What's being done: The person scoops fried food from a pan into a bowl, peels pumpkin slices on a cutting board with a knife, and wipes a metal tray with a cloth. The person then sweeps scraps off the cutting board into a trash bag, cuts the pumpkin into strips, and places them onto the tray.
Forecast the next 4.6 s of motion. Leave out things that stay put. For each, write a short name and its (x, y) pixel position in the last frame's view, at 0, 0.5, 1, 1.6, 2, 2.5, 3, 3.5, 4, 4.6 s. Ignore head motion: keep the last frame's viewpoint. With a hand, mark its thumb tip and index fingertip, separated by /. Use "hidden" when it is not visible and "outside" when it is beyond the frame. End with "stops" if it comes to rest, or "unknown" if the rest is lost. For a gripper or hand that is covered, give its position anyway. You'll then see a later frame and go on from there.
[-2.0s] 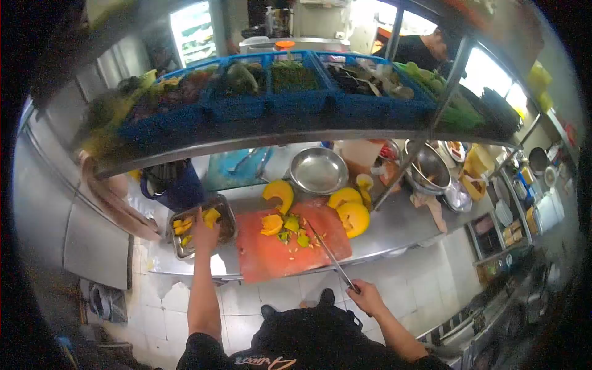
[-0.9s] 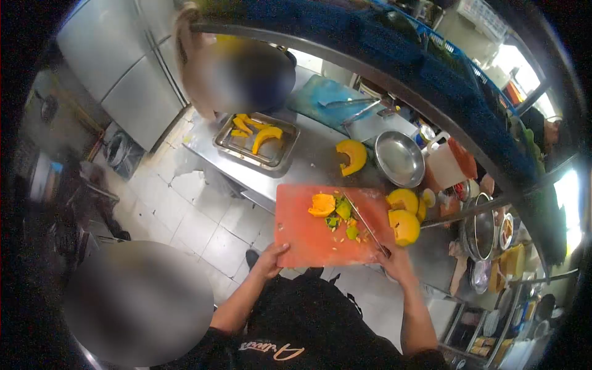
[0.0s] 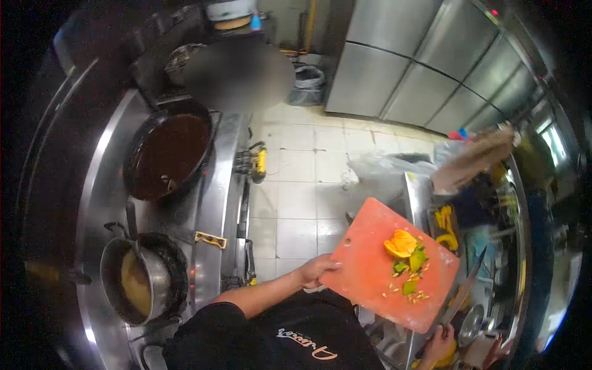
orange-red cutting board: (392, 264) (387, 152) (365, 116) (416, 127) (438, 124) (439, 106) (434, 101) (434, 99) (422, 91) (436, 104)
large kitchen knife: (463, 291) (459, 189) (389, 142) (407, 157) (424, 131) (418, 141) (419, 124) (412, 159) (385, 140) (366, 172)
pile of pumpkin pulp and peel scraps: (408, 253) (381, 139) (358, 104) (423, 137) hidden hidden hidden hidden hidden hidden
left hand: (340, 269)/(350, 265) (335, 178)/(340, 167) (334, 141)/(337, 137) (402, 123)/(405, 121) (426, 115)/(430, 116) (427, 94)/(432, 98) (423, 88)/(428, 91) (424, 81)/(429, 85) (411, 67)/(414, 70) (425, 57)/(431, 69)
right hand: (438, 330)/(442, 327) (446, 239)/(449, 232) (408, 191)/(411, 182) (398, 178)/(402, 175) (410, 144)/(416, 145) (410, 137)/(410, 142) (411, 121)/(412, 124) (406, 155)/(403, 156) (380, 138)/(374, 131) (377, 142)/(367, 142)

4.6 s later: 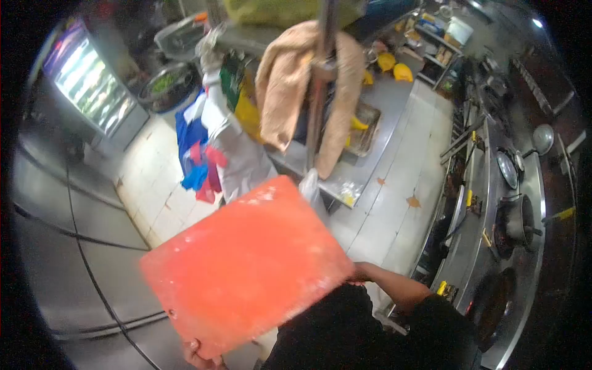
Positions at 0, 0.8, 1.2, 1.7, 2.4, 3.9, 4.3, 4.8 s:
orange-red cutting board: (246, 266) (436, 177) (431, 140) (398, 125) (375, 119) (369, 116) stops
large kitchen knife: (368, 256) (471, 219) (482, 158) (446, 129) (431, 90) (421, 58) (414, 63) (428, 70)
beige wiping cloth: hidden (411, 52) (411, 52) (411, 52) (411, 52) (415, 65) (408, 71) (400, 58)
left hand: (197, 342)/(190, 314) (426, 190)/(419, 177) (422, 154)/(415, 145) (398, 140)/(394, 140) (407, 122)/(405, 127) (420, 59)/(416, 61) (421, 66)/(416, 67) (408, 53)/(403, 47)
right hand: (332, 277)/(346, 284) (478, 216)/(462, 213) (484, 162)/(472, 155) (449, 127)/(440, 126) (435, 99)/(431, 103) (431, 67)/(431, 70) (429, 73)/(431, 75) (437, 78)/(438, 81)

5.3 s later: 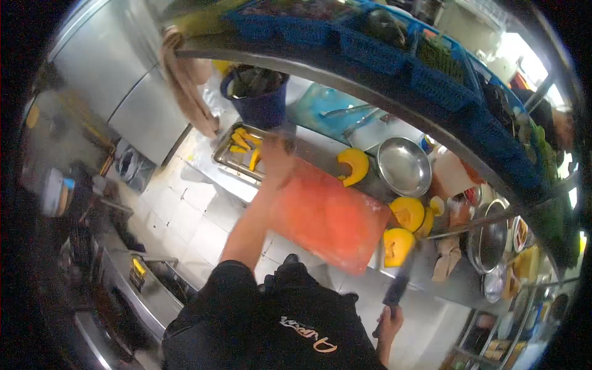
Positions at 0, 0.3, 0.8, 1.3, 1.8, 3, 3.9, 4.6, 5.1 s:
large kitchen knife: (398, 287) (353, 256) (350, 247) (341, 225) (335, 227) (332, 224) (327, 225) (322, 220) (319, 222)
curved peeled pumpkin slice: (255, 157) (269, 148) (315, 191) (324, 216) (323, 214) (317, 214) (313, 219) (306, 216) (300, 217)
left hand: (294, 152)/(283, 136) (264, 154)/(263, 141) (301, 195)/(305, 181) (320, 219)/(321, 207) (321, 218)/(321, 208) (312, 219)/(314, 208) (302, 222)/(303, 213) (296, 222)/(296, 213) (296, 224)/(296, 216)
right hand: (387, 309)/(387, 307) (358, 290)/(362, 289) (361, 281)/(364, 277) (353, 264)/(359, 256) (349, 272)/(355, 263) (354, 263)/(357, 248) (350, 262)/(356, 254) (338, 250)/(344, 245) (334, 259)/(338, 250)

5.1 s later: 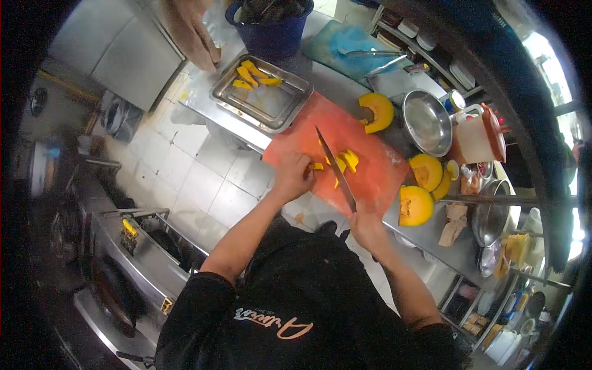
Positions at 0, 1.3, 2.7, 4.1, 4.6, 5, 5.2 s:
large kitchen knife: (337, 172) (351, 196) (346, 191) (375, 204) (357, 197) (342, 192) (341, 193)
curved peeled pumpkin slice: (318, 166) (329, 180) (326, 167) hidden hidden hidden hidden
short pumpkin wedge: (340, 164) (340, 164) (340, 164) (340, 164) (325, 164) stops
left hand: (309, 173)/(311, 164) (321, 183)/(326, 175) (321, 172)/(321, 159) (309, 114)/(301, 94) (320, 174)/(321, 160) stops
right hand: (353, 216)/(357, 206) (363, 234)/(366, 225) (364, 237)/(369, 231) (377, 245)/(380, 247) (366, 241)/(371, 231) (361, 237)/(364, 229) (361, 239)/(364, 227)

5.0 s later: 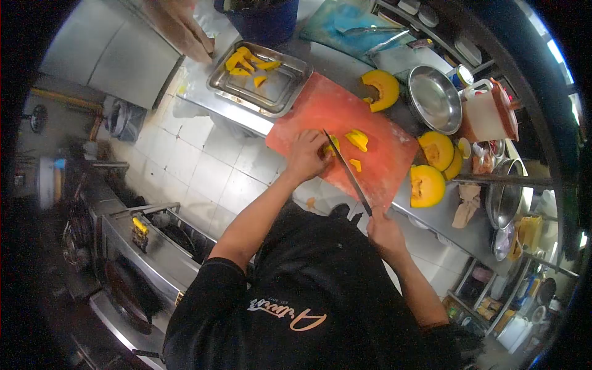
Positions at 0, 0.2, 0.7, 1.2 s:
large kitchen knife: (350, 174) (349, 175) (347, 160) (356, 177)
short pumpkin wedge: (332, 145) (332, 144) (334, 138) (339, 127)
left hand: (327, 153)/(326, 142) (327, 152)/(326, 141) (329, 147)/(328, 137) (347, 140)/(349, 120)
right hand: (371, 221)/(374, 212) (372, 223)/(374, 210) (366, 205)/(366, 195) (366, 207)/(367, 198)

